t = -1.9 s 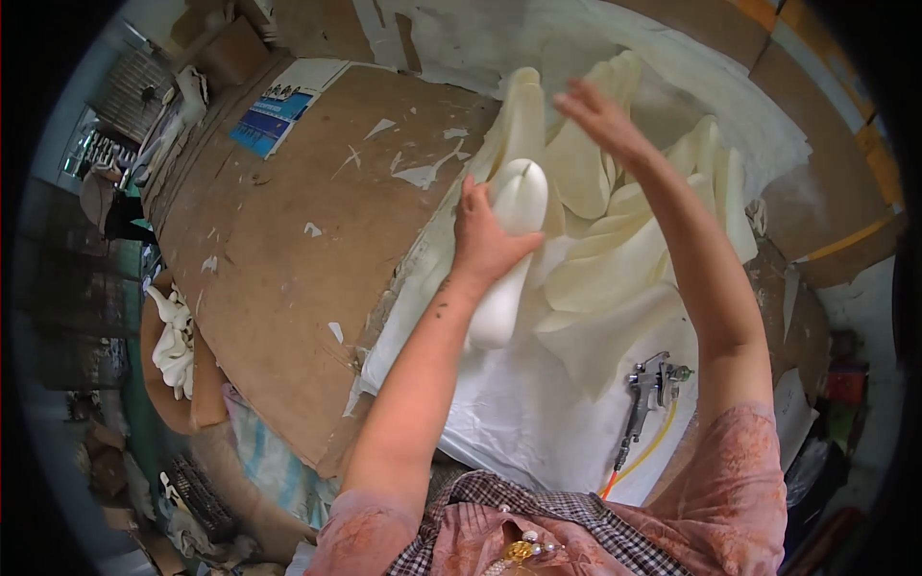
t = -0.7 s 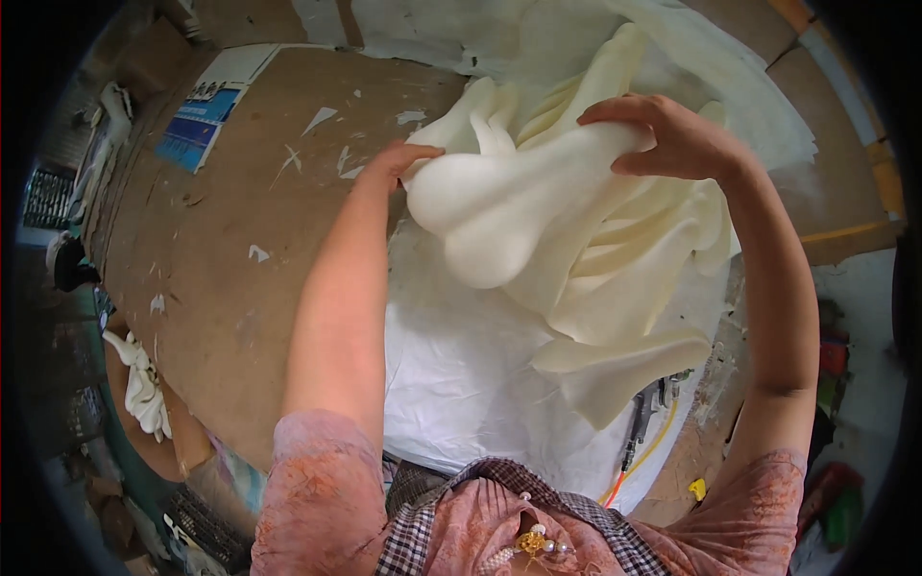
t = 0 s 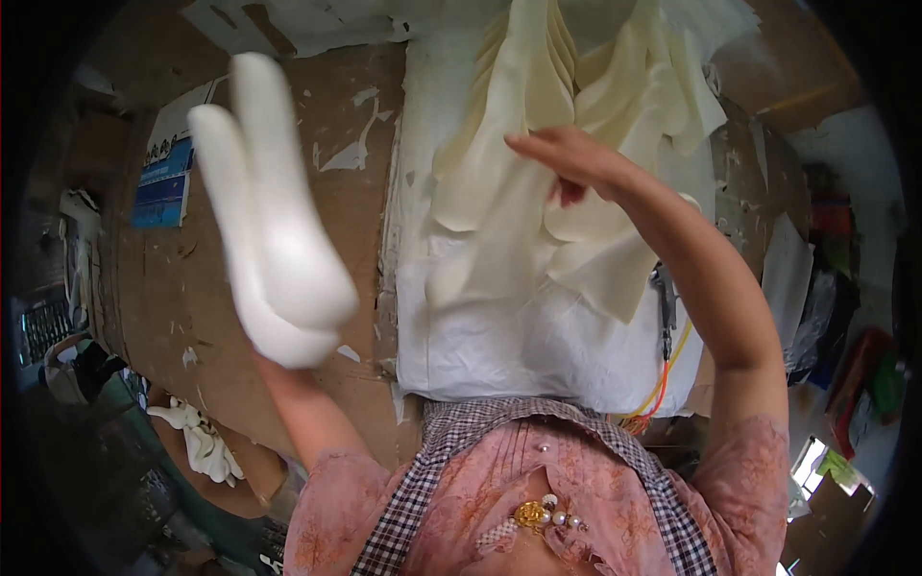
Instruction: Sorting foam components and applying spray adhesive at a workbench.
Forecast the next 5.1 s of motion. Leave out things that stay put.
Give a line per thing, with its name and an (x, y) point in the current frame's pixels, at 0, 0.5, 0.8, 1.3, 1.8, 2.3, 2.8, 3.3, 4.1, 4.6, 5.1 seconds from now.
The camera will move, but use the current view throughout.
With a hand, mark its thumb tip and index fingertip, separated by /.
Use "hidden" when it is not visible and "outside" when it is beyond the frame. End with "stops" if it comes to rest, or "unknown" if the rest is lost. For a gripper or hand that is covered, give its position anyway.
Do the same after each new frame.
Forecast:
green striped woven sack: (359, 492) (359, 492) (359, 492) (359, 492) (373, 498) (396, 531) (396, 496) (365, 507) stops
pair of foam saddle pads: (274, 230) (504, 244) (533, 201) hidden hidden hidden hidden hidden hidden hidden hidden
nested stack of foam saddle pads: hidden hidden hidden hidden hidden hidden (354, 480) (352, 479) (355, 487) (413, 537) (381, 556)
left hand: (260, 259)/(255, 226) (462, 286)/(418, 245) (495, 241)/(434, 204) (383, 494)/(377, 495) (409, 473)/(404, 476) (447, 567)/(449, 570) (400, 485)/(400, 482) (380, 496)/(385, 488) (387, 506)/(388, 503) (446, 562)/(444, 557) (395, 571)/(378, 558)
right hand: (511, 142)/(531, 170) (520, 119)/(530, 94) (596, 46)/(609, 25) (427, 452)/(417, 446) (402, 471)/(401, 465) (362, 523)/(357, 521) (328, 481)/(322, 479) (315, 465)/(305, 460) (326, 481)/(326, 469) (390, 548)/(367, 529) outside/(391, 570)

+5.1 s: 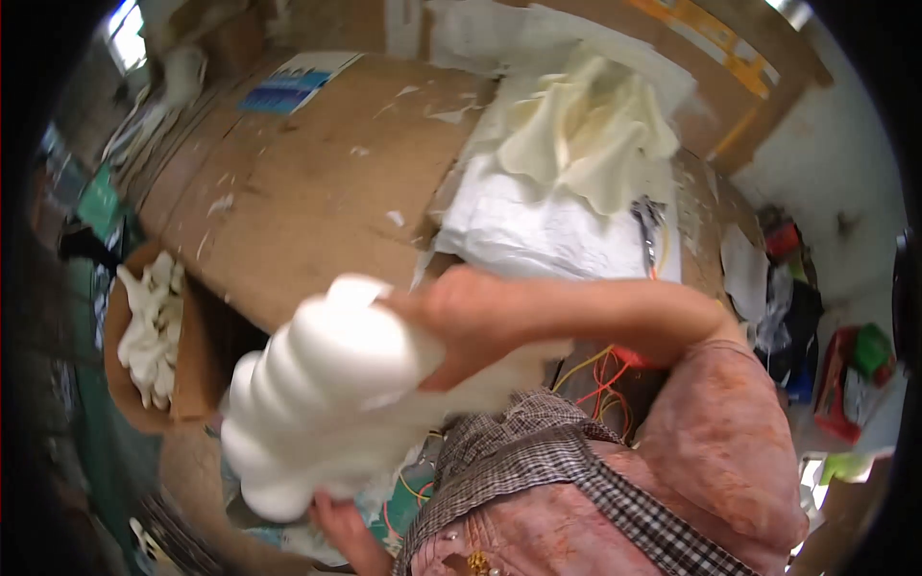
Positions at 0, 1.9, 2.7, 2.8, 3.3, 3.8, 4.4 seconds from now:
metal spray gun: (648, 219) hidden (668, 252) (681, 252) (746, 327) (763, 351) (772, 356)
nested stack of foam saddle pads: (339, 396) (635, 189) (657, 202) (650, 201) (645, 201) (649, 196) (655, 203)
left hand: (324, 490)/(306, 470) (622, 201)/(612, 200) (645, 217)/(636, 215) (639, 222)/(629, 219) (643, 227)/(645, 206) (632, 216)/(633, 194) (636, 203)/(632, 187)
right hand: (437, 388)/(393, 309) (644, 252)/(645, 257) (665, 262)/(678, 243) (675, 262)/(688, 245) (748, 345)/(740, 325) (763, 356)/(774, 328) (770, 364)/(774, 332)

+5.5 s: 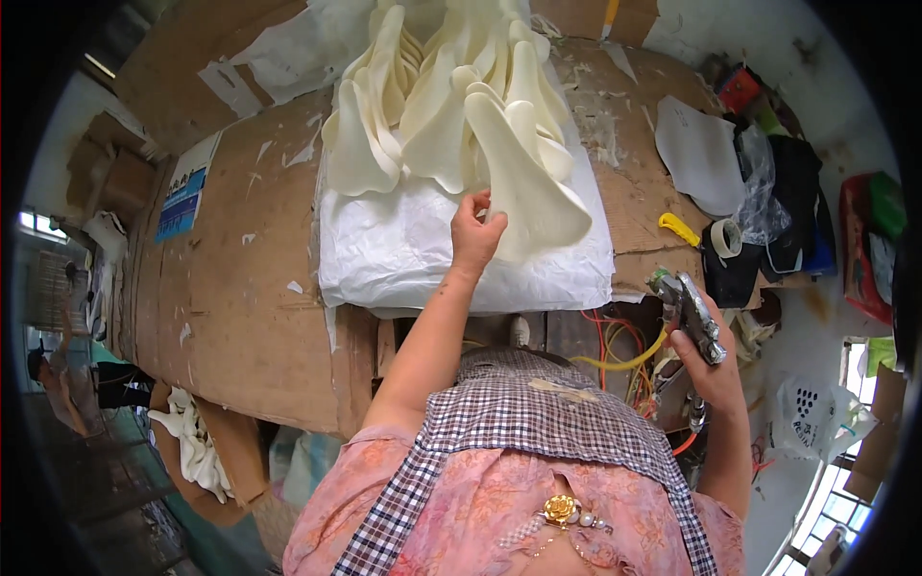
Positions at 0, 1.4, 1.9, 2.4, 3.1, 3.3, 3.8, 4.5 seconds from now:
metal spray gun: (690, 312) (717, 288) (726, 249) (716, 232) (437, 214) (406, 240) (451, 262) (514, 322)
nested stack of foam saddle pads: (516, 166) (532, 144) hidden hidden hidden hidden hidden hidden
small bunch of foam saddle pads: hidden hidden (425, 208) (537, 149) (116, 440) (161, 450) hidden hidden
small bunch of foam saddle pads: hidden hidden hidden hidden hidden hidden (377, 147) (422, 144)
left hand: (504, 215)/(491, 206) (527, 192)/(511, 173) (412, 242)/(413, 224) (519, 162)/(510, 153) (136, 433)/(146, 427) (168, 369)/(171, 361) (362, 176)/(355, 156) (383, 162)/(383, 146)
right hand: (674, 337)/(686, 288) (704, 319)/(714, 265) (702, 284)/(709, 227) (711, 267)/(710, 220) (440, 242)/(432, 220) (407, 276)/(396, 218) (416, 312)/(453, 242) (490, 348)/(529, 289)

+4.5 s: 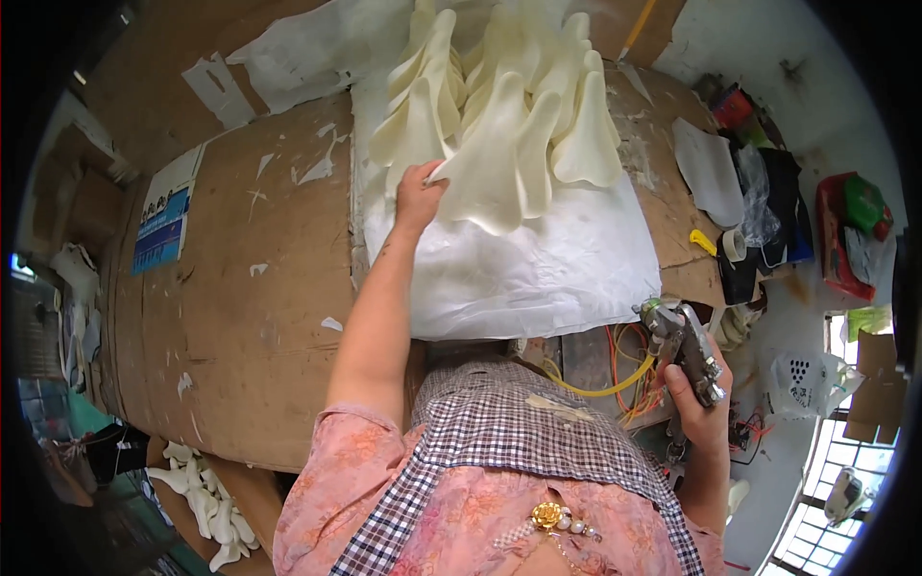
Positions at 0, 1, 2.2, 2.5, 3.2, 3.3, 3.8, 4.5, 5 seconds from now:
metal spray gun: (684, 347) (741, 258) (619, 221) (541, 204) (452, 226) (463, 221) (607, 176) (662, 245) (755, 260)
small bunch of foam saddle pads: (493, 166) (591, 162) (488, 157) (454, 160) (120, 467) (142, 477) hidden hidden hidden
small bunch of foam saddle pads: hidden hidden hidden hidden hidden hidden (416, 126) (404, 131) (495, 125)
left hand: (444, 182)/(442, 164) (571, 179)/(553, 159) (455, 185)/(446, 169) (447, 185)/(438, 169) (145, 457)/(146, 481) (166, 428)/(162, 444) (378, 158)/(365, 139) (374, 152)/(368, 140) (468, 144)/(456, 126)
right hand: (672, 371)/(687, 320) (738, 279)/(733, 246) (612, 243)/(606, 238) (541, 237)/(536, 207) (454, 259)/(436, 230) (467, 254)/(447, 210) (582, 212)/(593, 167) (648, 266)/(659, 221) (744, 277)/(748, 243)

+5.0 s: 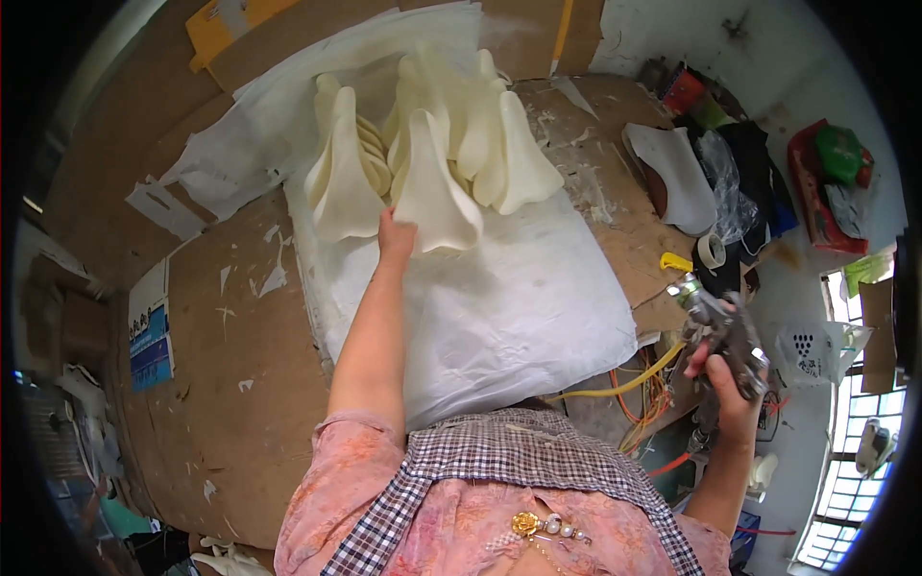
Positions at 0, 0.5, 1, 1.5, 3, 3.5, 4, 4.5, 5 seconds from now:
metal spray gun: (725, 334) (725, 260) (731, 260) (718, 254) (557, 242) (658, 249) (691, 241) (693, 220) (700, 227)
small bunch of foam saddle pads: (435, 194) (463, 194) (558, 181) (436, 205) outside hidden hidden hidden hidden
single foam saddle pad: hidden hidden hidden hidden hidden hidden (445, 183) (525, 232) (515, 274)
left hand: (412, 224)/(396, 206) (459, 246)/(450, 216) (527, 206)/(513, 181) (424, 253)/(411, 224) outside/(221, 575) (355, 287)/(344, 282) (467, 176)/(445, 149) (487, 271)/(478, 252) (420, 139)/(391, 123)
right hand: (709, 362)/(717, 310) (720, 282)/(713, 250) (734, 283)/(720, 246) (714, 279)/(705, 239) (576, 266)/(551, 262) (664, 268)/(648, 261) (691, 257)/(679, 226) (698, 237)/(680, 207) (707, 248)/(683, 212)

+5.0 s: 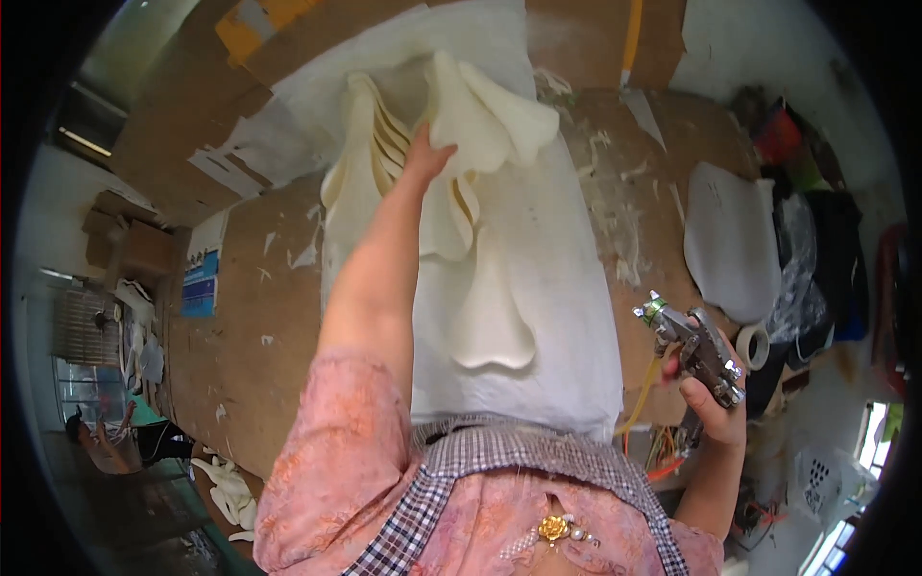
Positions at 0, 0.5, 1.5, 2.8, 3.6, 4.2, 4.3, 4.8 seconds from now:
metal spray gun: (697, 350) (693, 419) (653, 348) (699, 249) (637, 270) (726, 258) (720, 253) (701, 183)
cream foam saddle pad: (468, 127) (387, 249) (423, 209) (468, 96) (548, 114) (568, 115) (562, 118) (403, 120)
left hand: (442, 146)/(417, 124) (372, 281)/(367, 261) (390, 229)/(390, 217) (471, 144)/(462, 146) (529, 137)/(521, 132) (546, 138)/(524, 132) (550, 142)/(524, 137) (400, 159)/(384, 152)
right hand: (686, 387)/(689, 318) (669, 469)/(690, 396) (598, 411)/(658, 308) (697, 266)/(692, 239) (624, 281)/(631, 258) (719, 277)/(722, 241) (710, 272)/(712, 236) (693, 200)/(683, 173)

